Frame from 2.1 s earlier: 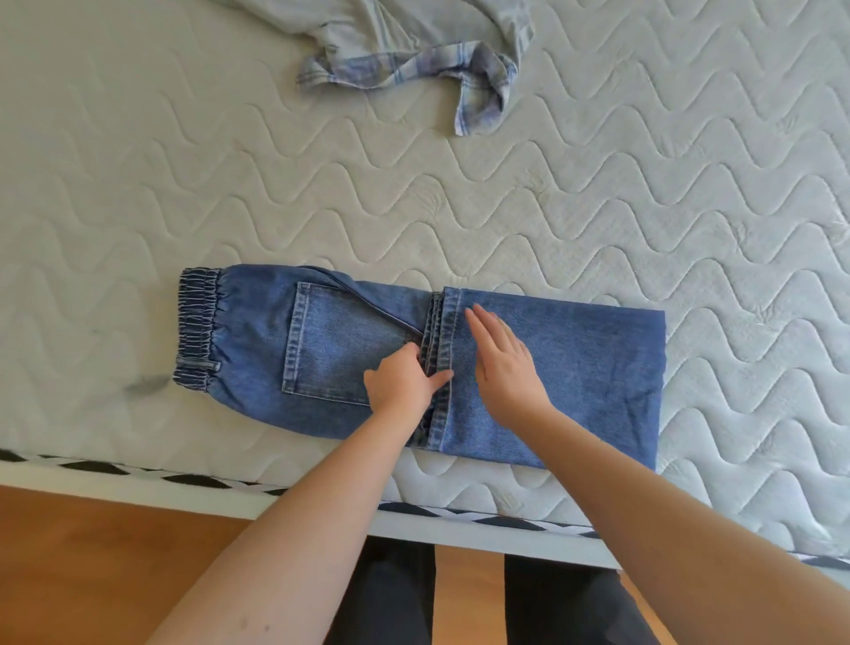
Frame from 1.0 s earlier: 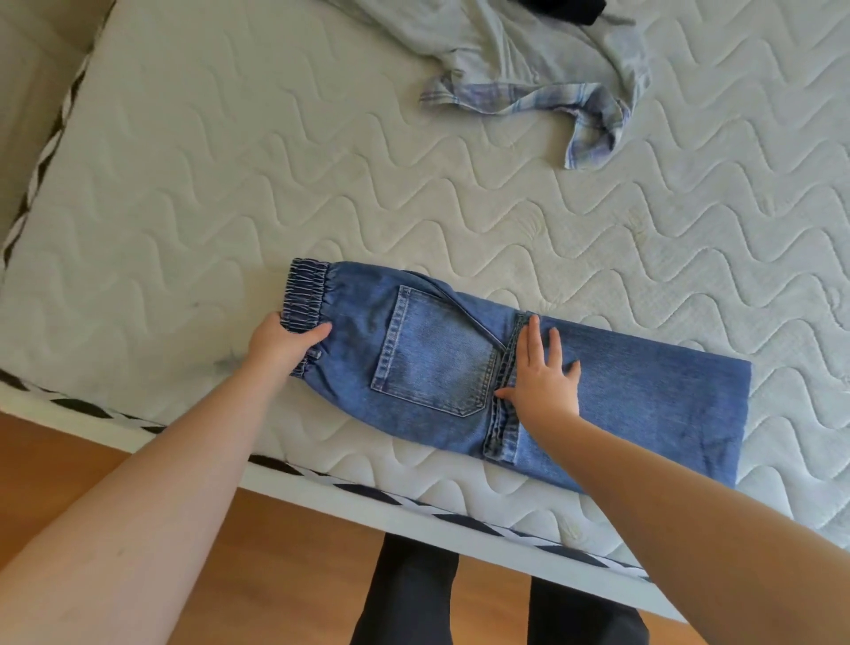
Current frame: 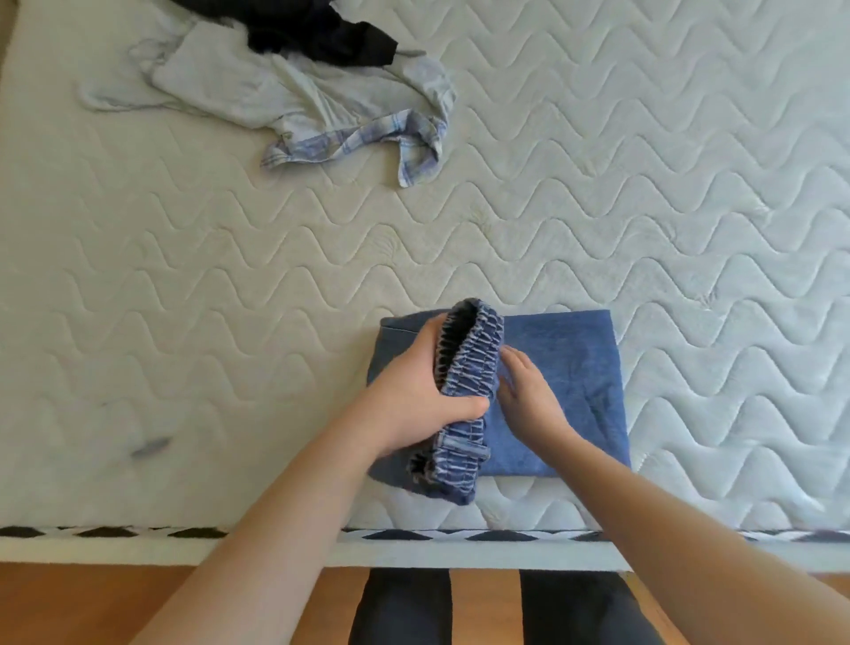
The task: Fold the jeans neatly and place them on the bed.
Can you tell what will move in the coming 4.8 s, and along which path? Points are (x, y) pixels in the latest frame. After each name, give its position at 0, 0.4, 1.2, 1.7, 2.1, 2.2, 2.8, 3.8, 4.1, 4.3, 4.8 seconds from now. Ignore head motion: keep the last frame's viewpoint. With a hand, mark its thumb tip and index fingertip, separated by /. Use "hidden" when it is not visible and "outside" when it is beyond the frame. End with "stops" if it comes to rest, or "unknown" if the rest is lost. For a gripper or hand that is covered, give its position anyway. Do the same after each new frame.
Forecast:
blue denim jeans: (491, 396) (499, 393) (498, 394) (506, 385) (506, 385) (506, 385) (505, 392) (500, 395) (499, 395) (500, 398) (718, 476)
left hand: (489, 404)/(469, 316) (550, 384)/(543, 351) (516, 340)/(499, 328) (495, 391)/(490, 351) (503, 390)/(496, 348) (530, 405)/(528, 365) (556, 437)/(551, 418) (385, 382)/(361, 371) (420, 387)/(403, 380) (423, 393)/(403, 378) (536, 447)/(493, 378)
right hand: (497, 374)/(486, 349) (564, 368)/(569, 363) (574, 375)/(603, 353) (521, 370)/(536, 333) (549, 360)/(544, 332) (589, 367)/(578, 350) (574, 439)/(582, 452) (564, 391)/(593, 387) (543, 398)/(582, 378) (547, 396)/(577, 373) (820, 460)/outside

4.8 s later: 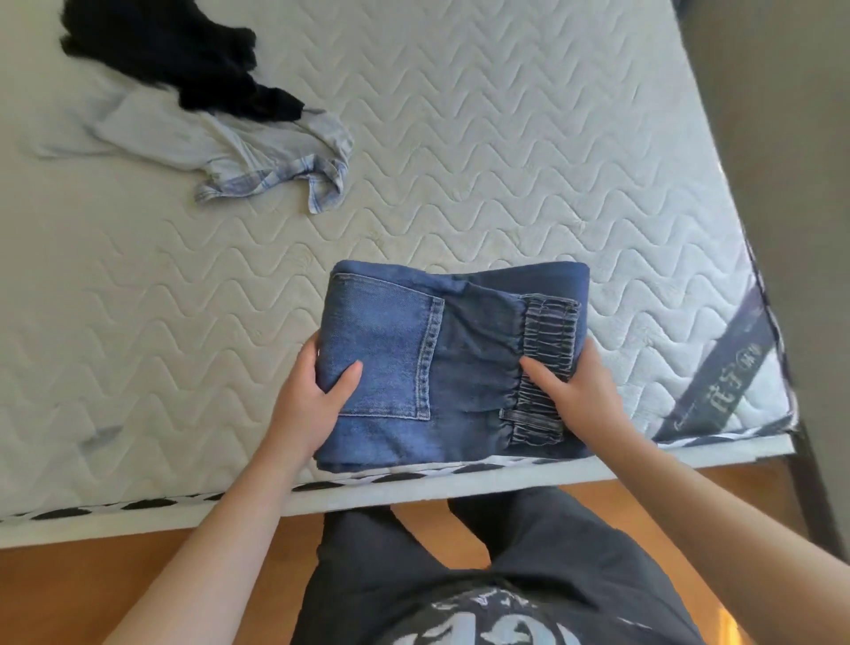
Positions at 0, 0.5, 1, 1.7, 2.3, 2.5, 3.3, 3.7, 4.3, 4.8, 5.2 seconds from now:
blue denim jeans: (454, 367) (554, 562) outside outside outside outside outside outside outside outside (720, 82)
left hand: (360, 364)/(338, 328) (378, 466)/(367, 391) outside/(618, 626) outside outside outside outside outside outside (795, 37)/(774, 16) (638, 102)/(619, 88)
right hand: (525, 360)/(553, 335) (674, 525)/(708, 483) outside outside outside outside outside outside outside outside (730, 110)/(722, 116)

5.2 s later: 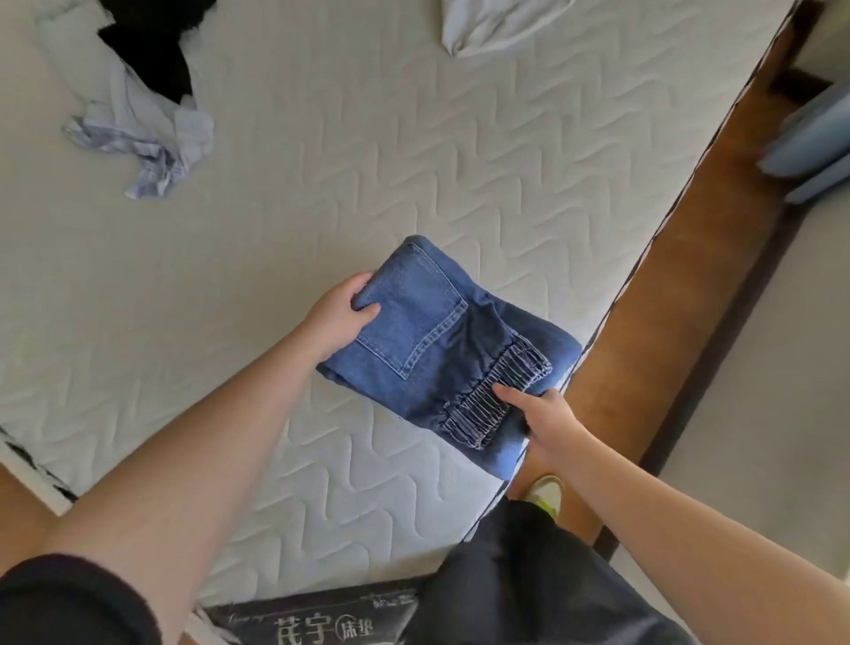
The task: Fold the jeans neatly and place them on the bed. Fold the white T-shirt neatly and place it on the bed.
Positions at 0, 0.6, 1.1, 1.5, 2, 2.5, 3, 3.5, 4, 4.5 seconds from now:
blue denim jeans: (452, 356) (443, 337) (439, 339) stops
left hand: (379, 308)/(382, 277) (394, 261)/(379, 261) (396, 267)/(379, 251) (425, 331)/(404, 307) (462, 388)/(435, 364) (488, 449)/(465, 412) (643, 587)/(638, 536) outside outside outside
right hand: (491, 390)/(508, 386) (490, 348)/(545, 340) (494, 353)/(546, 319) (450, 325)/(456, 289) (492, 362)/(494, 328) (512, 399)/(515, 361) (793, 607)/(802, 551) outside outside outside

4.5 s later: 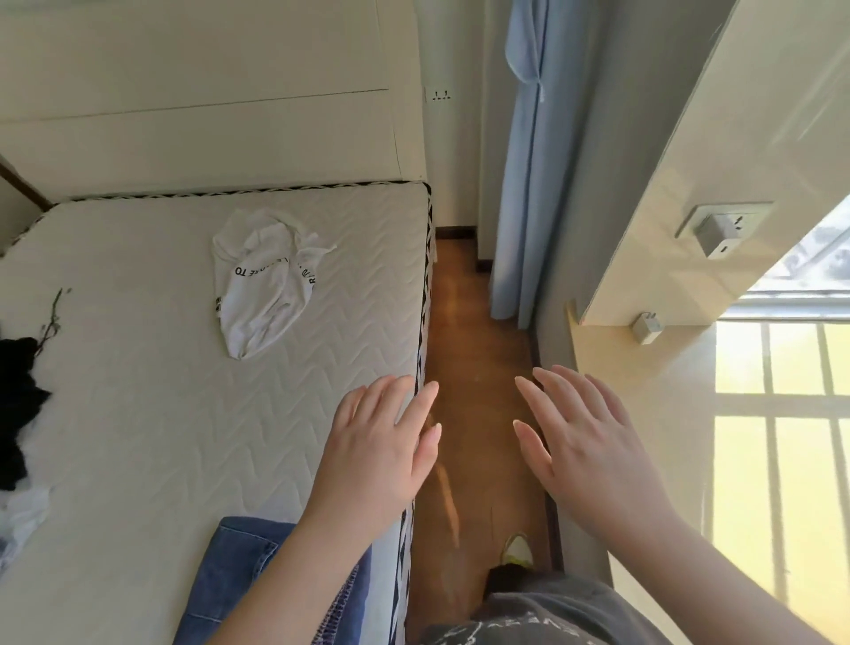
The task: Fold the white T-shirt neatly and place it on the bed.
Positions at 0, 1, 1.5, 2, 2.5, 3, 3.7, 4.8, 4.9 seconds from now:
white T-shirt with black lettering: (266, 279) (266, 279) (266, 279) (266, 279) (266, 279) (266, 279) (266, 279) (307, 244) (309, 238)
left hand: (428, 422)/(423, 388) (352, 232)/(349, 221) (331, 186)/(323, 183) (309, 171)/(296, 170) (290, 206)/(275, 194) (290, 211)/(274, 198) (319, 270)/(298, 261) (320, 219)/(293, 217) (302, 210)/(297, 216)
right hand: (521, 422)/(530, 387) (411, 227)/(412, 212) (375, 157)/(368, 147) (338, 145)/(326, 148) (317, 173)/(299, 167) (311, 187)/(293, 181) (329, 252)/(303, 241) (294, 205)/(282, 201) (289, 188)/(274, 184)

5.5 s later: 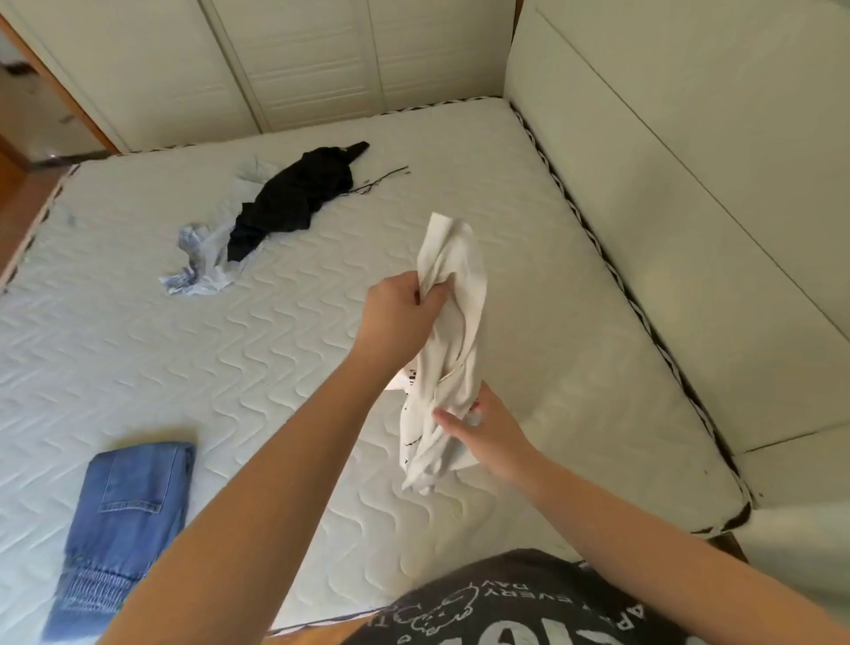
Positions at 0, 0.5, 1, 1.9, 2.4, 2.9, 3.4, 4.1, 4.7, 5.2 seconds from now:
white T-shirt with black lettering: (441, 359) (439, 302) (398, 265) (424, 376) (439, 404) (445, 422) (425, 408) (409, 409) (411, 446) (416, 432)
left hand: (442, 281)/(415, 311) (347, 157)/(348, 173) (286, 53)/(297, 58) (358, 315)/(351, 285) (394, 380)/(384, 360) (402, 417)/(407, 401) (403, 404)/(411, 378) (384, 407)/(383, 396) (422, 398)/(410, 379) (368, 391)/(370, 392)
right hand: (433, 412)/(446, 384) (493, 209)/(504, 206) (547, 313)/(543, 324) (519, 336)/(533, 358) (523, 400)/(530, 413) (533, 426)/(547, 432) (457, 393)/(450, 378) (417, 394)/(419, 403) (414, 379)/(397, 382) (454, 401)/(460, 389)

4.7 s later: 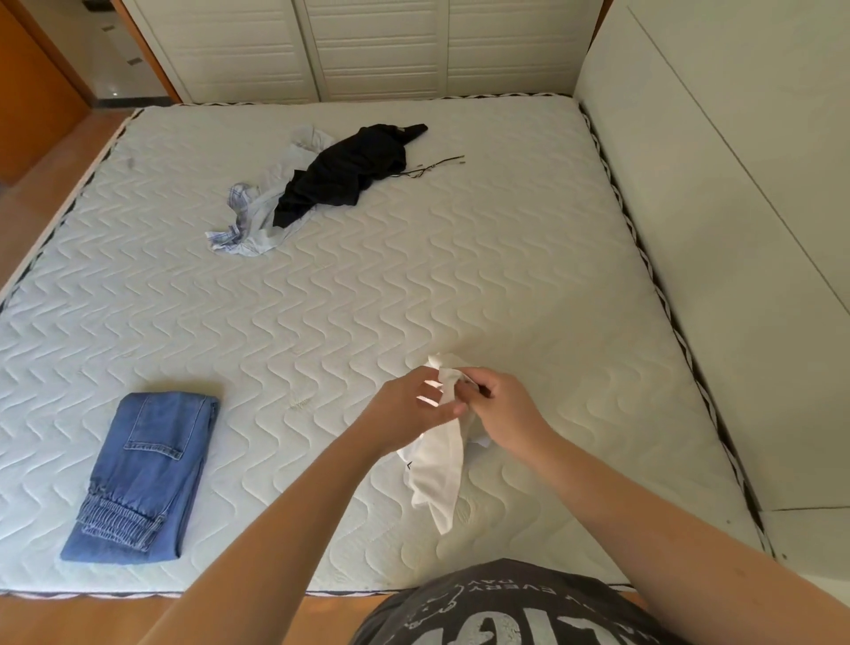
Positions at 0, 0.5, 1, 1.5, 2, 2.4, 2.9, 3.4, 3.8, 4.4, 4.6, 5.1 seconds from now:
white T-shirt with black lettering: (438, 446) (439, 433) (456, 439) (478, 451) (477, 462) (470, 452) (459, 241) (520, 167) (529, 280) (525, 309) (523, 308) (506, 321)
left hand: (465, 404)/(452, 381) (407, 385)/(410, 387) (345, 391)/(339, 394) (344, 453)/(347, 465) (363, 490)/(358, 498) (363, 488)/(369, 490) (296, 110)/(311, 124) (246, 74)/(271, 88) (426, 356)/(428, 363) (453, 334)/(438, 329) (447, 331)/(445, 337) (390, 383)/(385, 386)
right hand: (457, 382)/(440, 382) (492, 410)/(499, 398) (636, 437)/(636, 433) (625, 458)/(607, 456) (602, 498)/(612, 509) (573, 453)/(573, 461) (664, 105)/(660, 108) (749, 60)/(750, 59) (602, 355)/(596, 355) (592, 427)/(589, 427) (592, 426)/(589, 426) (607, 444)/(602, 448)

